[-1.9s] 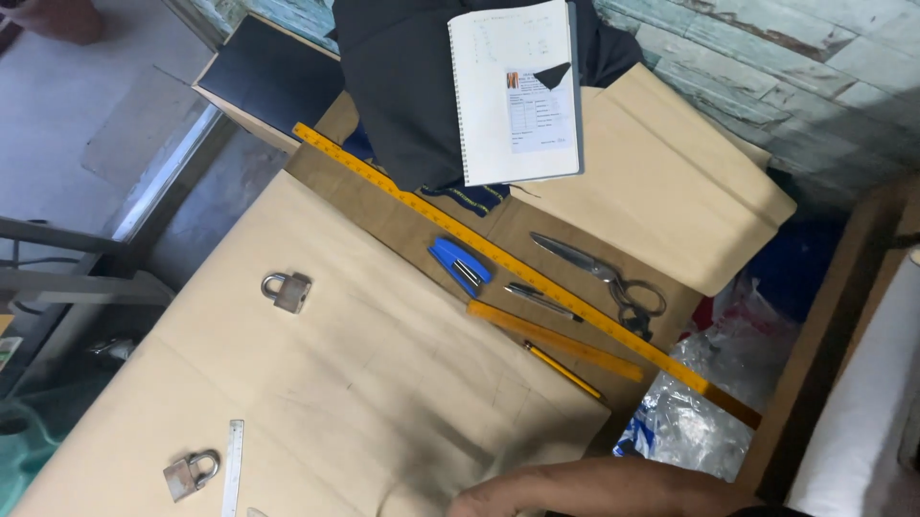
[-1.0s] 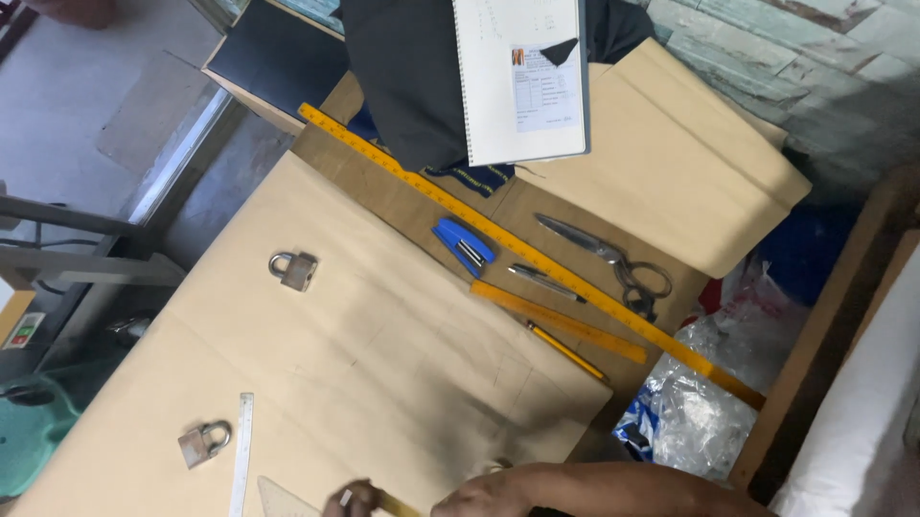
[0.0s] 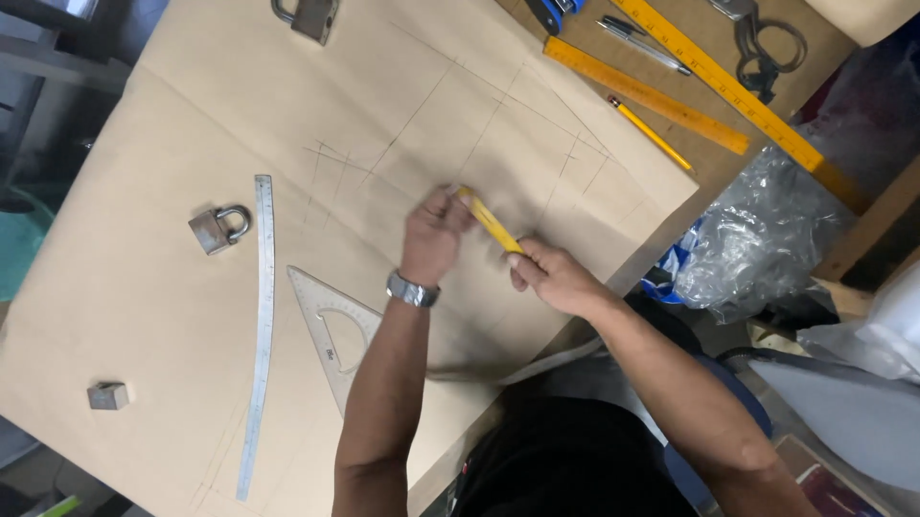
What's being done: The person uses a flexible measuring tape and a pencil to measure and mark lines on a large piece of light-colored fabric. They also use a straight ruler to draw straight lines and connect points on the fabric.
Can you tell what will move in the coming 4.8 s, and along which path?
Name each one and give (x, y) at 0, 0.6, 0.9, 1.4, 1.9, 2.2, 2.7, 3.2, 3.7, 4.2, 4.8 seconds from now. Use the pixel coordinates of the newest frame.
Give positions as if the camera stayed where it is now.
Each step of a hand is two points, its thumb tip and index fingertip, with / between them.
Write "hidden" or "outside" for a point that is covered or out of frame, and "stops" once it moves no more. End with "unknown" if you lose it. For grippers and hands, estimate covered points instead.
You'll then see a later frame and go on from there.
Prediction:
yellow and white measuring tape: (500, 234) (499, 194) (503, 186) (504, 185) (516, 191) (545, 205) (554, 204) (553, 205) (549, 206) (565, 218) (568, 219)
left hand: (463, 189)/(470, 202) (451, 170)/(433, 136) (450, 169)/(435, 131) (451, 170)/(436, 132) (453, 168)/(443, 129) (455, 169)/(446, 132) (461, 165)/(449, 129) (460, 164)/(448, 130) (502, 177)/(487, 138) (551, 210)/(554, 199) (549, 209)/(547, 207)
right hand: (514, 259)/(516, 264) (518, 210)/(517, 230) (520, 201)/(519, 219) (521, 201)/(519, 217) (536, 210)/(535, 227) (618, 248)/(615, 270) (620, 235)/(622, 250) (624, 242)/(627, 245) (613, 239)/(615, 246) (618, 242)/(616, 248) (622, 241)/(618, 249)

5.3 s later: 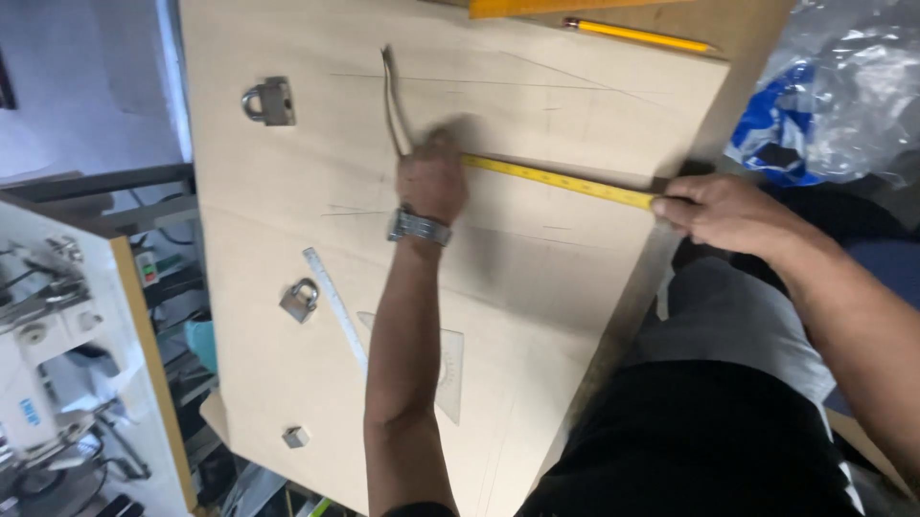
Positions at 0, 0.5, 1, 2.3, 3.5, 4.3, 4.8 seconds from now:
yellow and white measuring tape: (553, 180) (528, 182) (538, 180) (519, 180) (434, 171) (450, 234) (433, 319)
yellow pencil: (641, 36) (641, 36) (641, 36) (641, 36) (441, 145) (415, 170) (543, 299)
left hand: (448, 159)/(446, 137) (403, 163)/(404, 156) (407, 169)/(406, 170) (406, 167)/(405, 170) (399, 162)/(399, 166) (391, 240)/(389, 241) (324, 374)/(321, 362)
right hand: (654, 202)/(657, 222) (686, 193)/(688, 204) (682, 186)/(701, 179) (697, 157)/(734, 137) (411, 155)/(400, 156) (397, 167)/(380, 167) (555, 292)/(536, 280)

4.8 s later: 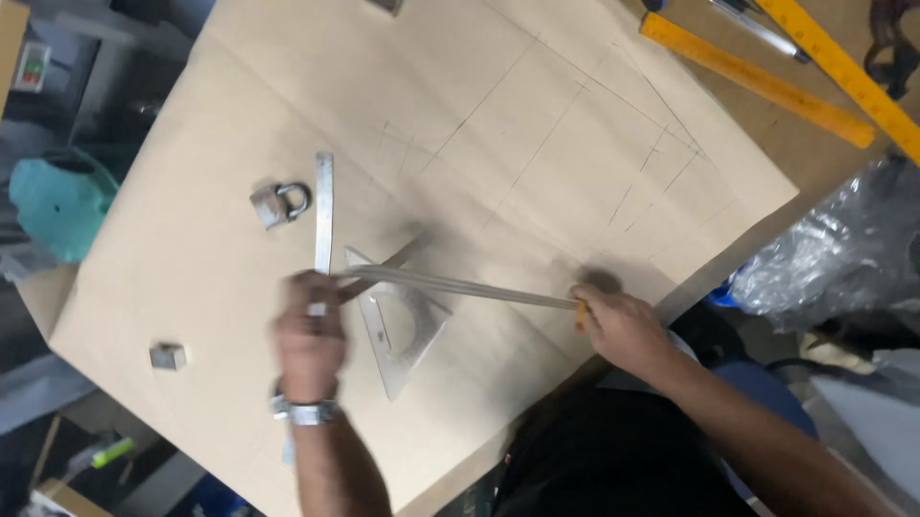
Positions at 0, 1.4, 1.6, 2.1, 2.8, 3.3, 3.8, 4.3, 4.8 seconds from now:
yellow and white measuring tape: (460, 287) (351, 455) (407, 395) (430, 386) (430, 386) (430, 386) (433, 377) (437, 377) (385, 354)
yellow pencil: (582, 312) (515, 407) (518, 415) (567, 349) (825, 91) (712, 172) (769, 111) (790, 135) (721, 172)
short orange ruler: (756, 80) (756, 80) (756, 80) (756, 80) (756, 80) (756, 80) (758, 68) (796, 114) (670, 156)
left hand: (326, 296)/(332, 282) outside (320, 449)/(296, 428) (467, 444)/(448, 423) (509, 436)/(471, 411) (517, 399)/(467, 381) (462, 389)/(436, 380) (463, 399)/(456, 398) (306, 358)/(279, 355)
right hand: (592, 310)/(577, 292) (496, 403)/(474, 383) (502, 415)/(491, 381) (549, 339)/(549, 319) (804, 88)/(850, 50) (686, 166)/(704, 125) (757, 107)/(786, 74) (803, 126)/(809, 103) (717, 160)/(691, 142)

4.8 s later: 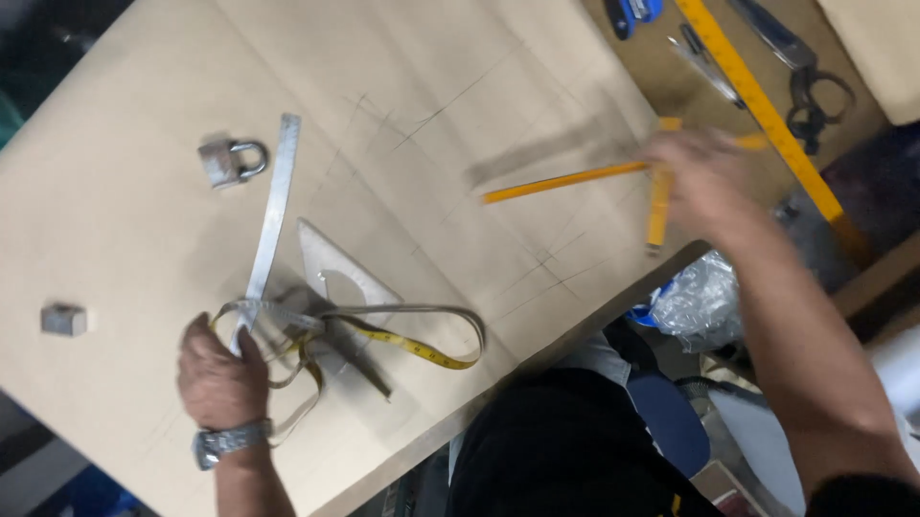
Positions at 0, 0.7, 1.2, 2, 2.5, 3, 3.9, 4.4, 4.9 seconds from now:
yellow and white measuring tape: (323, 333) (296, 354) stops
yellow pencil: (661, 190) (433, 270) (416, 250) (388, 190) (387, 189) (446, 128) (541, 61) (475, 200) (416, 323)
short orange ruler: (621, 169) (512, 147) (494, 120) (487, 107) (485, 99) (517, 97) (555, 63) (498, 112) (423, 217)
left hand: (237, 326)/(206, 320) (445, 274)/(443, 259) (419, 260)/(419, 237) (413, 212)/(402, 184) (412, 210)/(402, 183) (427, 136)/(445, 118) (555, 52)/(564, 53) (365, 173)/(335, 202) (426, 312)/(427, 296)
right hand: (659, 179)/(641, 158) (509, 178)/(560, 132) (494, 125)/(577, 79) (489, 118)/(575, 78) (487, 114)/(574, 75) (491, 129)/(574, 80) (501, 118)/(572, 78) (491, 125)/(579, 78) (444, 301)/(444, 264)

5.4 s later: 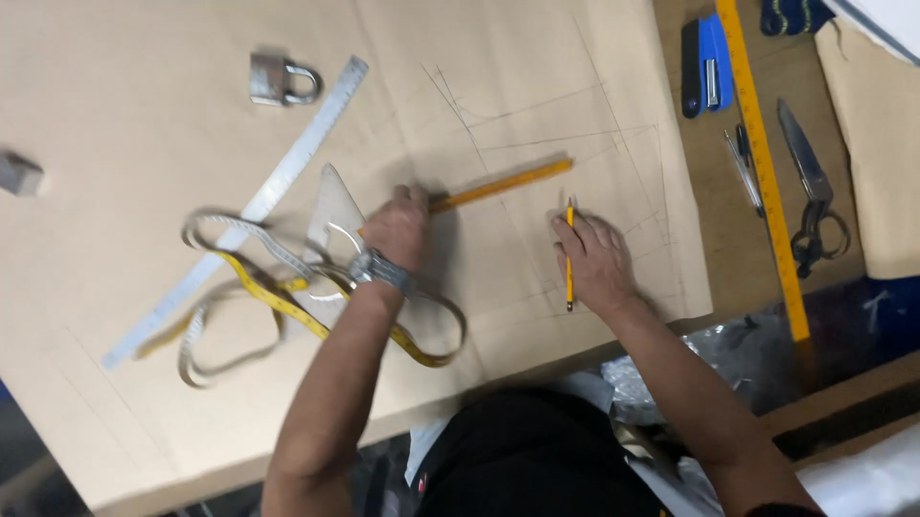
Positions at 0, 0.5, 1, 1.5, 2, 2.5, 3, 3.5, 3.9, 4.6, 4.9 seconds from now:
yellow pencil: (569, 256) (591, 206) (507, 104) (490, 89) (480, 87) (477, 87) (635, 155) (589, 192) (421, 313) (407, 302) (413, 298)
short orange ruler: (467, 195) (452, 167) (453, 134) (453, 132) (454, 135) (453, 133) (453, 131) (441, 237) stops
left hand: (423, 214)/(416, 204) (476, 209)/(438, 168) (489, 178)/(442, 121) (488, 175)/(442, 118) (488, 175)/(443, 118) (490, 175)/(444, 118) (491, 174)/(444, 116) (427, 291)/(379, 266) (168, 381)/(137, 374) (87, 363)/(45, 360) (82, 366)/(47, 363)
right hand: (560, 247)/(556, 221) (571, 197)/(554, 178) (487, 103)/(467, 91) (472, 89)/(453, 80) (461, 90)/(441, 79) (459, 85)/(438, 78) (596, 167)/(570, 161) (565, 205)/(556, 167) (410, 315)/(392, 286) (393, 311)/(391, 280) (400, 308)/(389, 274)

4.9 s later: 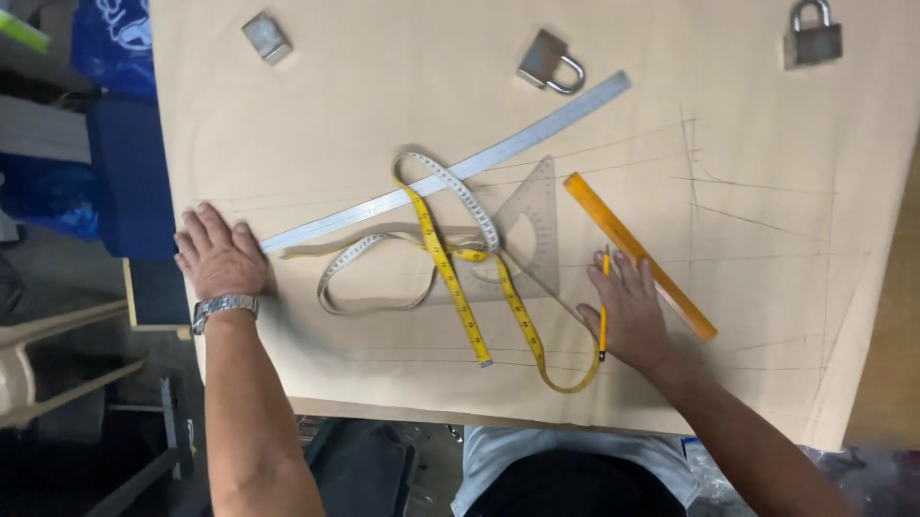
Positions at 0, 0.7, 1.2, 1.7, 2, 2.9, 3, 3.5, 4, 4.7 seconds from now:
yellow pencil: (604, 304) (789, 277) (802, 279) (805, 231) (816, 225) (846, 191) (841, 189) (766, 150) (758, 143) (757, 146)
short orange ruler: (640, 256) (621, 253) (603, 264) (598, 274) (658, 274) (633, 269) (629, 262) (654, 229) (657, 191) (658, 189)
left hand: (243, 226)/(207, 208) (663, 265)/(615, 215) (653, 252)/(651, 224) (637, 256)/(623, 250) (682, 246)/(652, 233) (659, 281)/(645, 275) (666, 270)/(650, 265) (686, 252)/(670, 185) (698, 222)/(676, 148) (695, 223)/(677, 148)
right hand: (578, 309)/(590, 269) (765, 276)/(764, 243) (780, 275)/(774, 243) (784, 224)/(770, 202) (789, 215)/(770, 204) (819, 181)/(798, 170) (814, 179)/(792, 168) (742, 153)/(731, 138) (746, 142)/(725, 127) (746, 144)/(723, 130)

